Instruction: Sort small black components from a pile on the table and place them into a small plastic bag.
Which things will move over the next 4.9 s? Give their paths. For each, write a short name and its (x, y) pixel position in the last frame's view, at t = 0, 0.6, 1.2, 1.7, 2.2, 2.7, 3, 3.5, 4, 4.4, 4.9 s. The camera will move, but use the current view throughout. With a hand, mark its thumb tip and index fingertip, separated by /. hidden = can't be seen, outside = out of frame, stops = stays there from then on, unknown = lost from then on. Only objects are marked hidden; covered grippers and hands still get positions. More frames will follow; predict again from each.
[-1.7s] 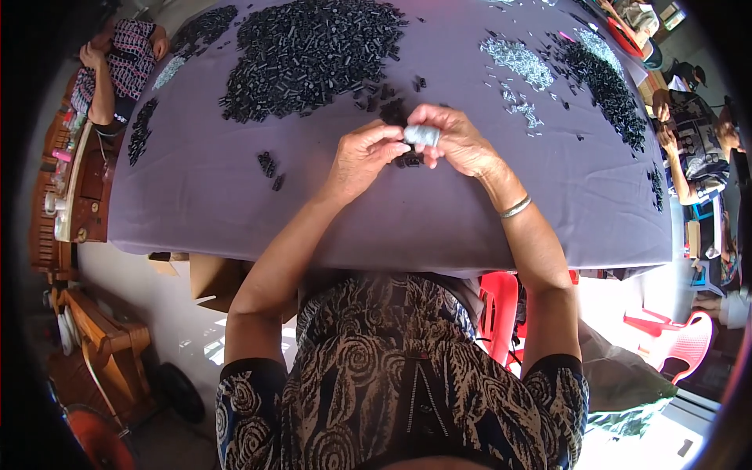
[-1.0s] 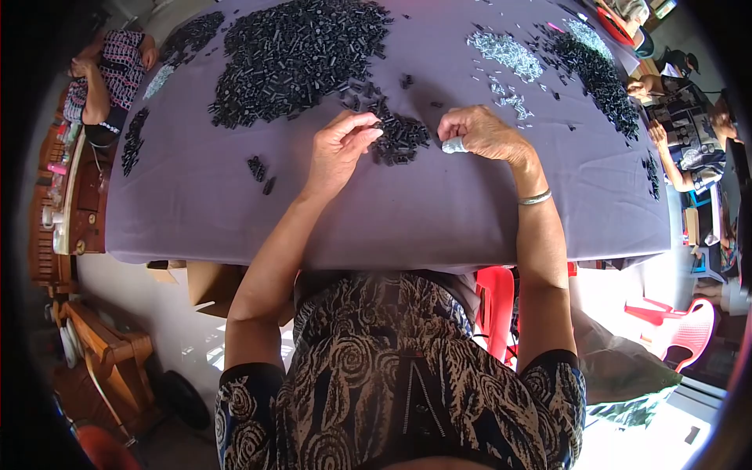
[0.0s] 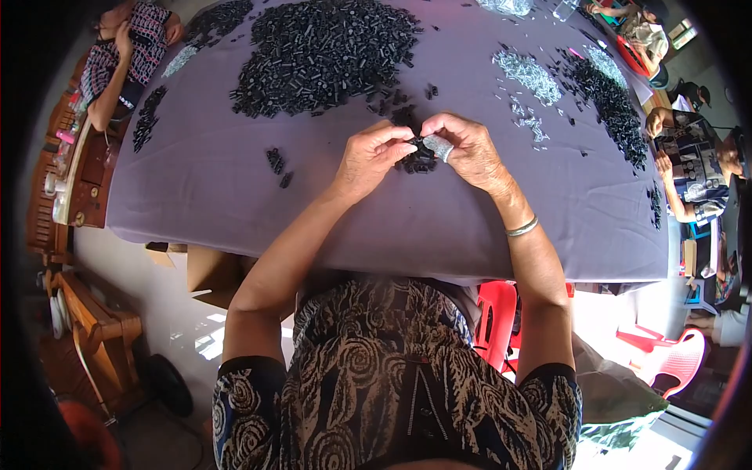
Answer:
small black plastic component: (415, 141) (414, 148) (414, 145) (426, 132) (460, 136) hidden hidden hidden (389, 161) (295, 161) (299, 162)
left hand: (412, 150)/(414, 135) (412, 156)/(412, 147) (409, 153)/(412, 142) (417, 141)/(421, 130) (449, 144)/(450, 135) (443, 144)/(446, 134) (446, 144)/(462, 132) (448, 135)/(453, 139) (382, 171)/(379, 159) (295, 165)/(289, 154) (378, 150)/(375, 136)
right hand: (430, 142)/(427, 134) (438, 153)/(422, 141) (431, 143)/(422, 128) (449, 119)/(423, 145) (471, 129)/(455, 163) (456, 126)/(452, 158) (447, 128)/(435, 157) (451, 134)/(442, 166) (404, 160)/(403, 180) (468, 118)/(469, 114) (465, 141)/(455, 133)

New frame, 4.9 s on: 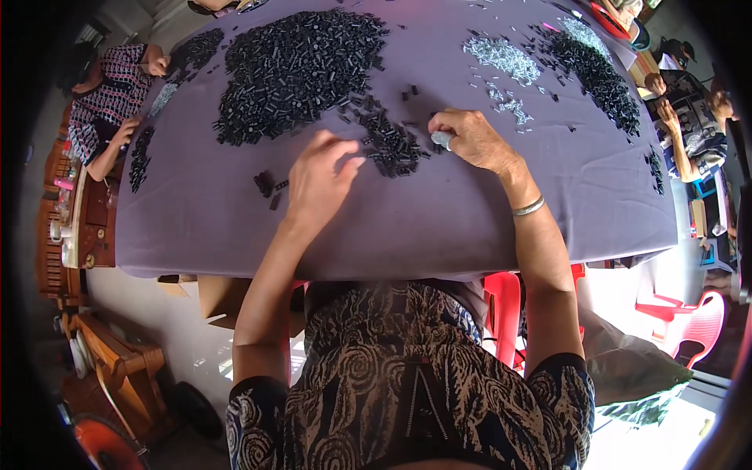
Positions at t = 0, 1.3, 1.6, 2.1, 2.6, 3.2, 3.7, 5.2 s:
small black plastic component: hidden (395, 122) (392, 121) (401, 127) (409, 130) (406, 136) (388, 118) (412, 132)
left hand: (358, 159)/(353, 146) (394, 129)/(391, 116) (394, 126)/(394, 117) (402, 134)/(403, 121) (409, 140)/(409, 130) (408, 145)/(412, 132) (388, 127)/(389, 113) (407, 142)/(409, 128)
right hand: (446, 136)/(435, 129) (421, 128)/(410, 118) (501, 94)/(503, 86) (490, 105)/(493, 102) (422, 116)/(418, 114) (414, 131)/(416, 129) (466, 101)/(465, 102) (432, 120)/(421, 115)

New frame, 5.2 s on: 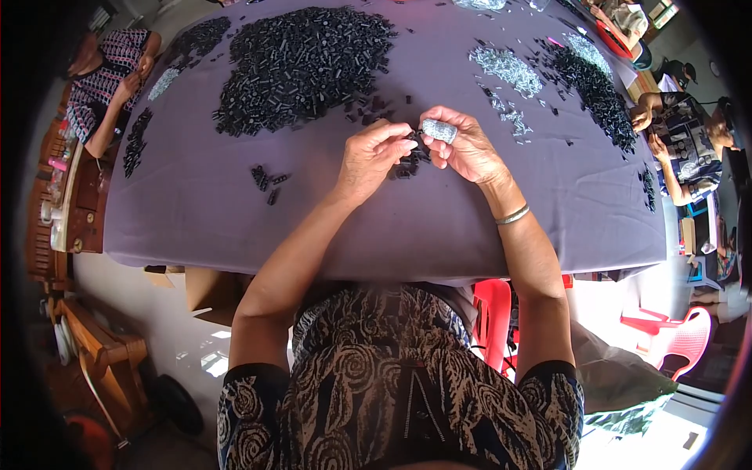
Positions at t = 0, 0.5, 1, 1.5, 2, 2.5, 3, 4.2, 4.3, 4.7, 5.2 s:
small black plastic component: (415, 135) (413, 139) (411, 139) (409, 132) (417, 132) hidden hidden hidden hidden (285, 178) (285, 178)
left hand: (409, 145)/(411, 131) (411, 147)/(410, 136) (408, 146)/(409, 135) (409, 142)/(409, 131) (414, 141)/(417, 129) (433, 152)/(444, 124) (440, 141)/(445, 130) (285, 183)/(281, 169) (291, 179)/(287, 164) (395, 147)/(388, 119) (409, 139)/(403, 120)
right hand: (436, 125)/(425, 119) (426, 138)/(418, 134) (420, 134)/(413, 135) (424, 113)/(416, 125) (430, 113)/(418, 148) (422, 127)/(422, 157) (421, 125)/(420, 153) (492, 94)/(486, 81) (487, 93)/(483, 84) (423, 117)/(418, 108) (417, 128)/(409, 121)

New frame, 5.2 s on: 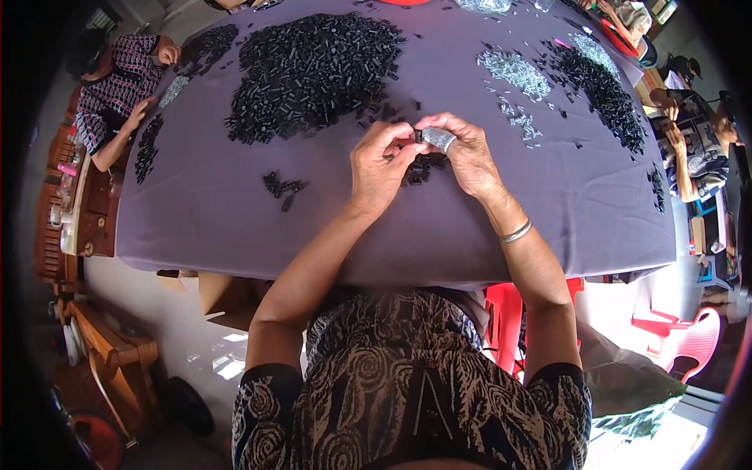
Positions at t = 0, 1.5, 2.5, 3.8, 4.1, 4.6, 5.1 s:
left hand: (420, 146)/(414, 127) (420, 154)/(411, 145) (404, 142)/(402, 127) (412, 146)/(411, 136) (412, 148)/(413, 136) (422, 149)/(422, 140) (428, 151)/(428, 140)
right hand: (428, 134)/(420, 128) (426, 146)/(421, 138) (480, 119)/(480, 116) (480, 125)/(479, 119) (536, 135)/(535, 129) (495, 147)/(496, 144) (435, 132)/(434, 129)

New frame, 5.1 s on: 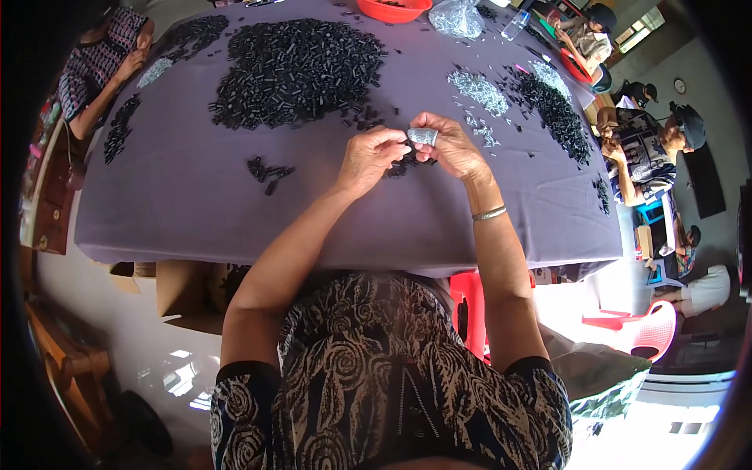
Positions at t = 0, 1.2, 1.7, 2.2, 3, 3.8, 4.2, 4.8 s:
small black plastic component: (407, 142) (381, 123) (390, 128) (394, 129) (388, 127) (397, 125) hidden hidden
left hand: (405, 150)/(406, 141) (383, 129)/(383, 119) (391, 135)/(390, 125) (394, 136)/(394, 128) (390, 134)/(389, 126) (396, 131)/(396, 122) (381, 126)/(394, 113) (384, 125)/(389, 123)
right hand: (415, 133)/(414, 130) (438, 125)/(436, 122) (421, 128)/(422, 124) (410, 120)/(406, 117) (395, 120)/(391, 120) (413, 108)/(403, 140) (395, 117)/(384, 142) (384, 116)/(387, 150)

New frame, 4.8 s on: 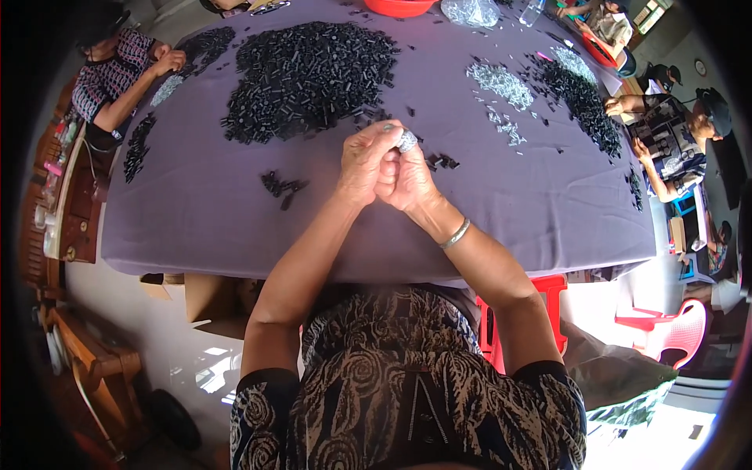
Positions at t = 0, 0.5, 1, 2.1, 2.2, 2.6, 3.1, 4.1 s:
left hand: (397, 131)/(403, 129) (392, 135)/(392, 130) (308, 178)/(303, 168) (372, 156)/(371, 148) (367, 155)/(367, 147) (359, 154)/(363, 145) (374, 156)/(375, 146) (385, 162)/(389, 149)
right hand: (397, 121)/(404, 157) (404, 112)/(392, 145) (441, 107)/(437, 102) (457, 131)/(450, 124) (464, 132)/(456, 123) (456, 133)/(453, 129) (418, 146)/(413, 136) (518, 143)/(515, 135)

